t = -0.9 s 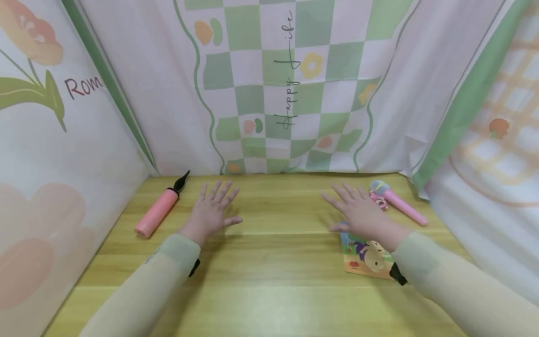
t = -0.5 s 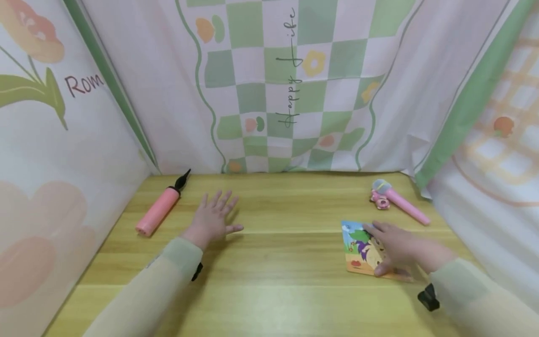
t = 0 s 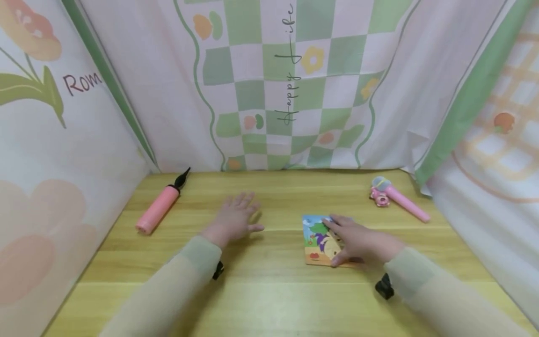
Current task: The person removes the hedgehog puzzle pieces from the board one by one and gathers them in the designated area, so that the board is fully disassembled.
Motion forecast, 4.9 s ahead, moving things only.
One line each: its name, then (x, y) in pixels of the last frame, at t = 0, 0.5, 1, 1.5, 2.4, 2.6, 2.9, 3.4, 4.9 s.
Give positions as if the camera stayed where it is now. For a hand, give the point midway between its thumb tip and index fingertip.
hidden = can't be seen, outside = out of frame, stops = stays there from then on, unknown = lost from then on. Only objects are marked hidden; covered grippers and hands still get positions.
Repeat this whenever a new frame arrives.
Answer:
hedgehog puzzle board: (331, 241) (299, 240) stops
blue and green corner puzzle piece: (313, 225) (282, 225) (282, 226) (282, 226) (239, 212) (217, 210) (211, 213) hidden (212, 214)
purple spines and green puzzle piece: (328, 225) (295, 224) hidden hidden hidden hidden hidden hidden (296, 225)
tree trunk and purple spines puzzle piece: (316, 241) (283, 240) stops
beige hedgehog face puzzle piece: (331, 241) (298, 240) stops
orange corner puzzle piece with red apples: (315, 256) (282, 256) stops
left hand: (272, 215) (290, 226) (293, 229) (292, 227) (248, 204) (227, 202) (220, 204) (241, 201) (302, 228)
right hand: (338, 240) (305, 240) stops

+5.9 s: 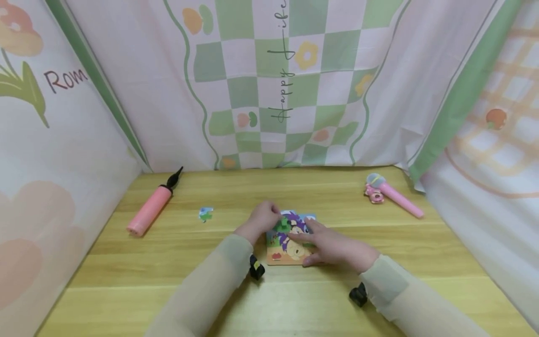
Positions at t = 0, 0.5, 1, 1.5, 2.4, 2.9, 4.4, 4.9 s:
purple spines and green puzzle piece: (289, 219) (237, 206) (230, 213) stops
sky and butterfly corner puzzle piece: (308, 221) (308, 221) (308, 221) (308, 221) (308, 221) (307, 222) (258, 208) (256, 209)
left hand: (291, 216) (240, 203) (233, 210) (251, 205) (313, 230) (311, 228) (272, 213) (286, 236)

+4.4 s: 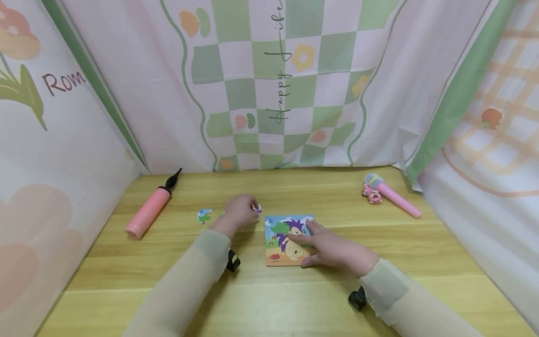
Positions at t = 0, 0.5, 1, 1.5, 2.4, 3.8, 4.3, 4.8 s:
tree trunk and purple spines puzzle piece: (275, 241) (275, 241) (275, 241) (275, 241) (277, 238) (195, 242) stops
left hand: (270, 213) (285, 237) (284, 237) (284, 236) (285, 232) (202, 233) (216, 223) (282, 225)
right hand: (306, 250) (306, 250) (302, 263) stops

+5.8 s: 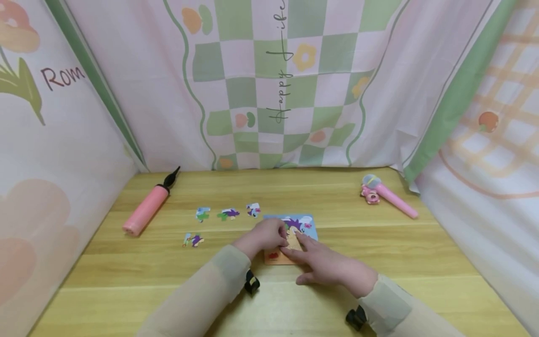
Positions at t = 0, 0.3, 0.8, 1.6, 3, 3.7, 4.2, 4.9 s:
beige hedgehog face puzzle piece: (291, 238) (291, 238) (291, 237) (292, 237) (291, 236) (278, 227) (234, 231) (226, 235)
left hand: (298, 242) (297, 242) (298, 240) (298, 240) (297, 242) (282, 230) (239, 234) (232, 240)

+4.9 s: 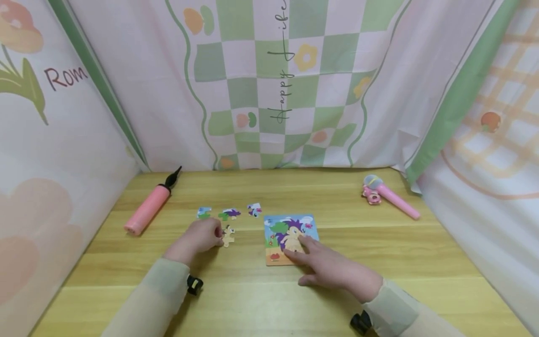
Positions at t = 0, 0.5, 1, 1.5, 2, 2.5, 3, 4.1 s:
hedgehog puzzle board: (292, 240) (292, 240) (292, 240) (292, 240) (292, 240) (292, 240) (300, 237) (304, 237)
beige and blue flower puzzle piece: hidden hidden hidden hidden (309, 239) (308, 237) (285, 224) hidden
left hand: (233, 240) (262, 223) (301, 233) (312, 237) (313, 237) (314, 231) (290, 214) (296, 245)

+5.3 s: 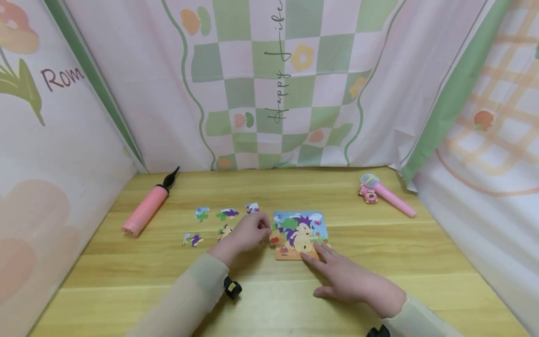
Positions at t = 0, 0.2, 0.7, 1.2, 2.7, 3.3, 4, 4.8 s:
orange corner puzzle piece with red apples: (276, 239) (256, 237) (196, 252) (184, 265) stops
left hand: (281, 232) (263, 230) (201, 245) (190, 258) (304, 242) (310, 247) stops

